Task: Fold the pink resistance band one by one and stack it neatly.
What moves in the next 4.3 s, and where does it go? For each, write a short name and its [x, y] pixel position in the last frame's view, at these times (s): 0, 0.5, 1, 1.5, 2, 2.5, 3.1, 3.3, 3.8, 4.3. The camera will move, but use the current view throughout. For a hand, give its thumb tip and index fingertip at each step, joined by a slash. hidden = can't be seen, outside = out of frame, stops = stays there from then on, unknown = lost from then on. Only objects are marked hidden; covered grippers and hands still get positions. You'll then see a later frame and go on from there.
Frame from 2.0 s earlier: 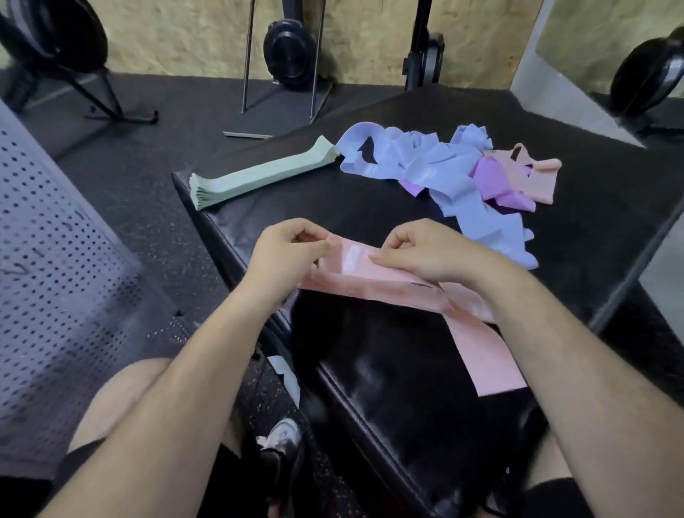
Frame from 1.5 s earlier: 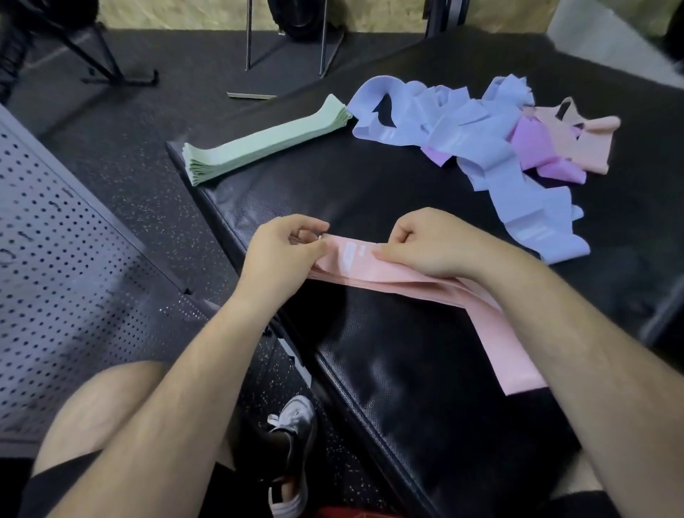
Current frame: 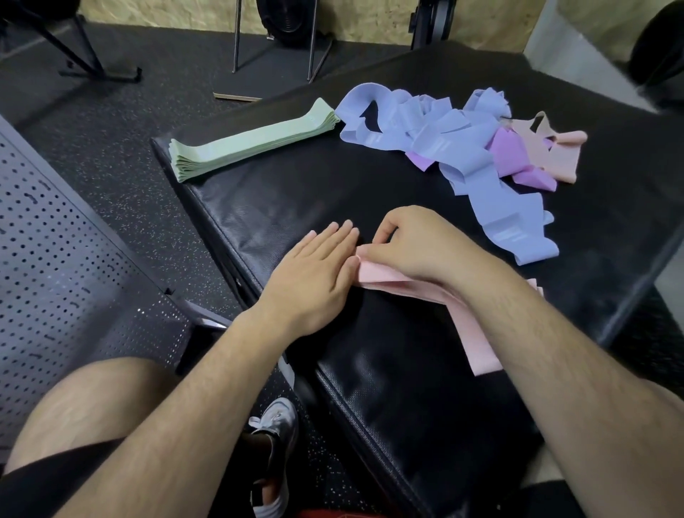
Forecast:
pink resistance band: [417, 285] [412, 269] [415, 279] [421, 281] [422, 271] [373, 263] [374, 263] [373, 264] [393, 269] [391, 269]
left hand: [354, 258]/[354, 227] [363, 261]/[355, 227] [362, 261]/[348, 228] [401, 268]/[394, 236] [405, 271]/[393, 235] [452, 274]/[449, 246] [464, 281]/[451, 245] [473, 281]/[460, 246] [502, 299]/[495, 263] [503, 298]/[510, 272]
right hand: [358, 249]/[377, 255] [387, 256]/[413, 266] [404, 268]/[432, 276] [414, 264]/[443, 276] [455, 269]/[480, 277] [453, 276]/[476, 281] [501, 284]/[519, 288] [502, 291]/[513, 292] [521, 288]/[521, 273] [526, 302]/[524, 292]

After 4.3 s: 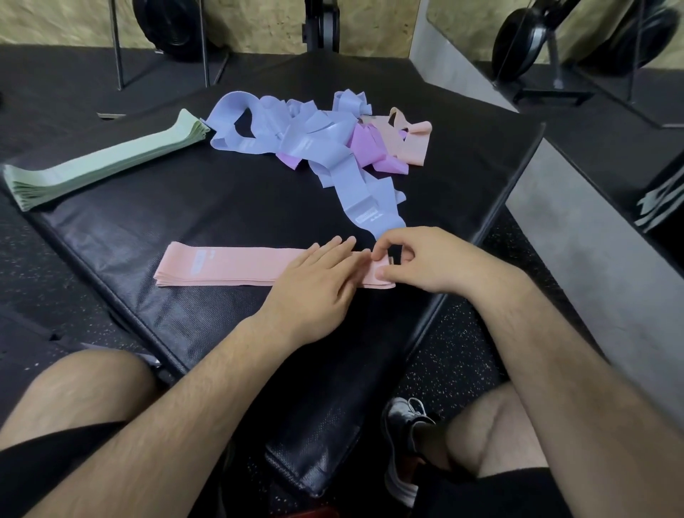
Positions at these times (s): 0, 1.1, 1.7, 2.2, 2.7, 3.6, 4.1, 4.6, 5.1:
pink resistance band: [269, 264] [301, 272] [301, 272] [301, 272] [301, 272] hidden hidden hidden hidden
pink resistance band: [404, 139] [409, 133] [453, 72] [473, 46] [316, 126] [258, 202] [289, 196] [311, 244] [317, 248]
left hand: [356, 270]/[366, 247] [416, 159]/[411, 173] [456, 28]/[472, 18] outside unknown
right hand: [377, 271]/[375, 262] [437, 182]/[423, 170] [473, 96]/[463, 46] outside unknown

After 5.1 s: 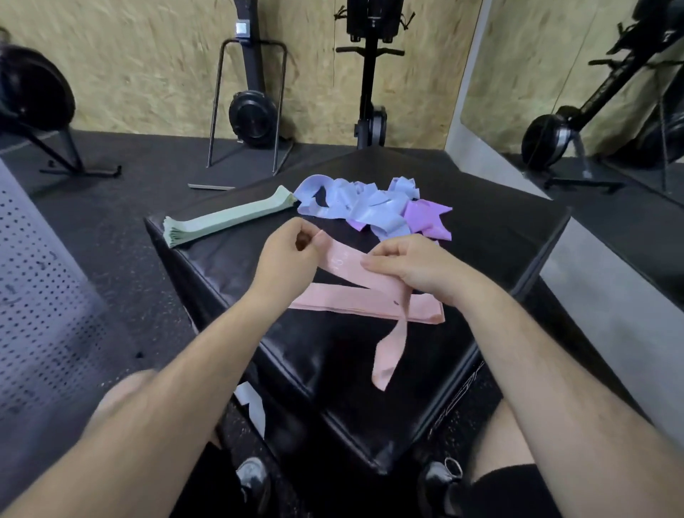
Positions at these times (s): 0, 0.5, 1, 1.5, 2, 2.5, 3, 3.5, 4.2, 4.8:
pink resistance band: [385, 284] [359, 289] [345, 296] [354, 304] [352, 298] [348, 298] [362, 296] [364, 295] [335, 293] [340, 294]
left hand: [321, 237]/[322, 241] [289, 263]/[289, 262] [275, 273]/[275, 268] [306, 289]/[309, 275] [321, 290]/[312, 269] [323, 289]/[312, 267] [352, 290]/[349, 272] [359, 294]/[349, 271] [398, 305]/[388, 281] [398, 304]/[391, 276]
right hand: [360, 260]/[364, 269] [328, 271]/[334, 281] [316, 284]/[331, 291] [315, 284]/[331, 289] [334, 289]/[345, 289] [348, 294]/[371, 294] [363, 287]/[375, 291] [385, 290]/[403, 294] [396, 295]/[403, 299] [425, 300]/[434, 300]

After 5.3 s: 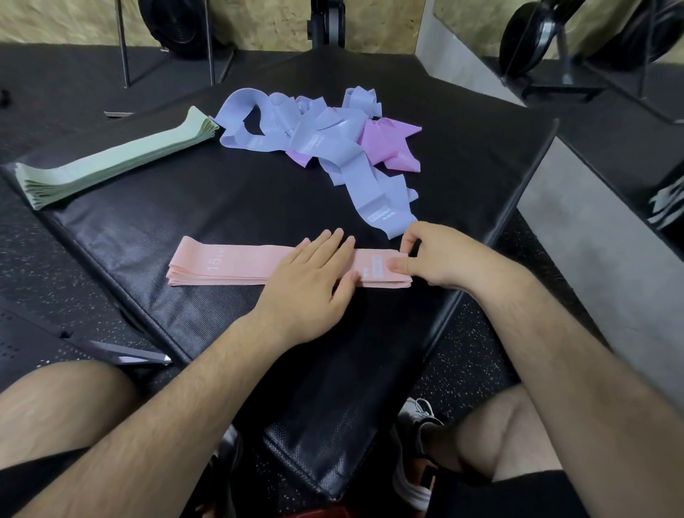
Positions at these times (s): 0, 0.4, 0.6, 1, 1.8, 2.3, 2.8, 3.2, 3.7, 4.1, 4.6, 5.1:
pink resistance band: [276, 262] [259, 260] hidden hidden hidden hidden hidden hidden hidden hidden hidden hidden
stack of pink resistance bands: [273, 267] [273, 267] [273, 267] [298, 268] [305, 266] [301, 275] [294, 279] [292, 281] [284, 282] [217, 232] [123, 178] [141, 176]
left hand: [352, 270]/[349, 235] [342, 257]/[339, 225] [315, 257]/[314, 228] [291, 270]/[305, 245] [281, 269]/[300, 250] [290, 277]/[286, 261] [249, 272]/[240, 251] [197, 272]/[188, 267] [183, 282]/[171, 283] [119, 240]/[109, 235] [55, 203]/[48, 209] [81, 199]/[67, 206]
right hand: [388, 264]/[405, 256] [388, 251]/[410, 238] [347, 251]/[345, 233] [327, 256]/[323, 242] [332, 265]/[319, 250] [350, 288]/[329, 257] [396, 297]/[370, 250] [395, 281]/[392, 272] [392, 272]/[392, 267] [342, 209]/[345, 208] [217, 124]/[224, 121] [218, 131]/[226, 133]

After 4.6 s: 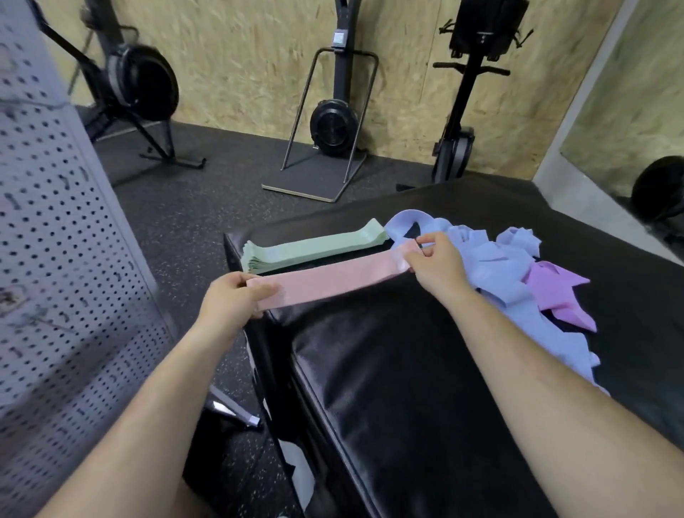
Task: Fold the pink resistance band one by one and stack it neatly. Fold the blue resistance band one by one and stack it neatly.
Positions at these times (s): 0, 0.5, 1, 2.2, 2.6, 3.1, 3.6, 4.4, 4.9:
blue resistance band: [556, 345] [556, 345] [556, 345] [559, 346] [572, 349] [542, 355] [480, 363] [438, 370] [449, 368]
left hand: [277, 285]/[267, 287] [283, 280]/[271, 282] [273, 282]/[271, 275] [530, 365]/[528, 339] [534, 326]/[531, 326] [494, 305]/[496, 306] [435, 328]/[435, 324] [411, 354]/[404, 320] [412, 356]/[403, 318]
right hand: [409, 246]/[414, 245] [395, 245]/[400, 247] [396, 255]/[398, 246] [551, 363]/[551, 337] [538, 326]/[544, 333] [502, 321]/[502, 328] [451, 333]/[457, 344] [419, 341]/[428, 349] [453, 369]/[483, 371]

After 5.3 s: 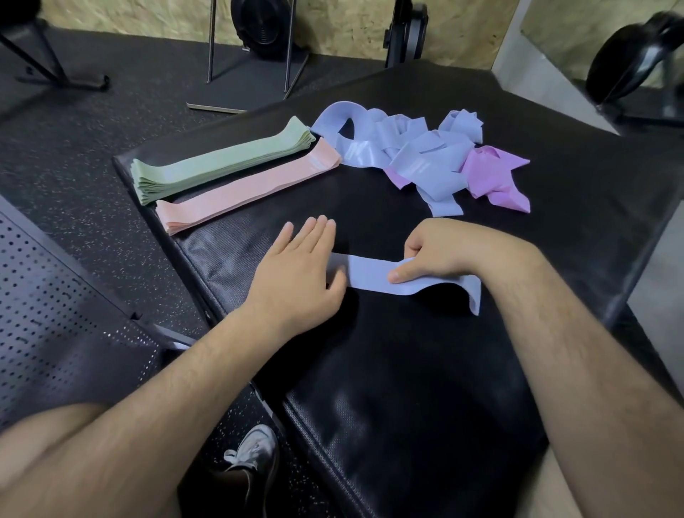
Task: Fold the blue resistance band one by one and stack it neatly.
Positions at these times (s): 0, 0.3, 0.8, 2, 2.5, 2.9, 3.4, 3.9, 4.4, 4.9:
blue resistance band: [376, 274] [405, 278] [412, 278] [393, 277] [395, 278] [416, 282] [418, 282] [436, 270] stops
blue resistance band: [432, 181] [432, 181] [432, 181] [432, 181] [432, 181] [432, 181] [432, 181] [432, 181] [425, 176] [439, 201]
left hand: [338, 261]/[328, 218] [389, 268]/[386, 234] [394, 275]/[385, 234] [450, 284]/[442, 244] [458, 281]/[456, 240] [484, 289]/[483, 249] [486, 291]/[487, 252] [434, 233]/[442, 224] [418, 215]/[419, 194] [430, 212]/[426, 185]
right hand: [390, 278]/[422, 267] [390, 275]/[419, 273] [419, 273]/[433, 279] [458, 280]/[478, 282] [478, 287]/[493, 285] [495, 287]/[497, 286] [500, 293]/[493, 288] [449, 229]/[432, 222] [435, 208]/[426, 203] [454, 227]/[469, 243]

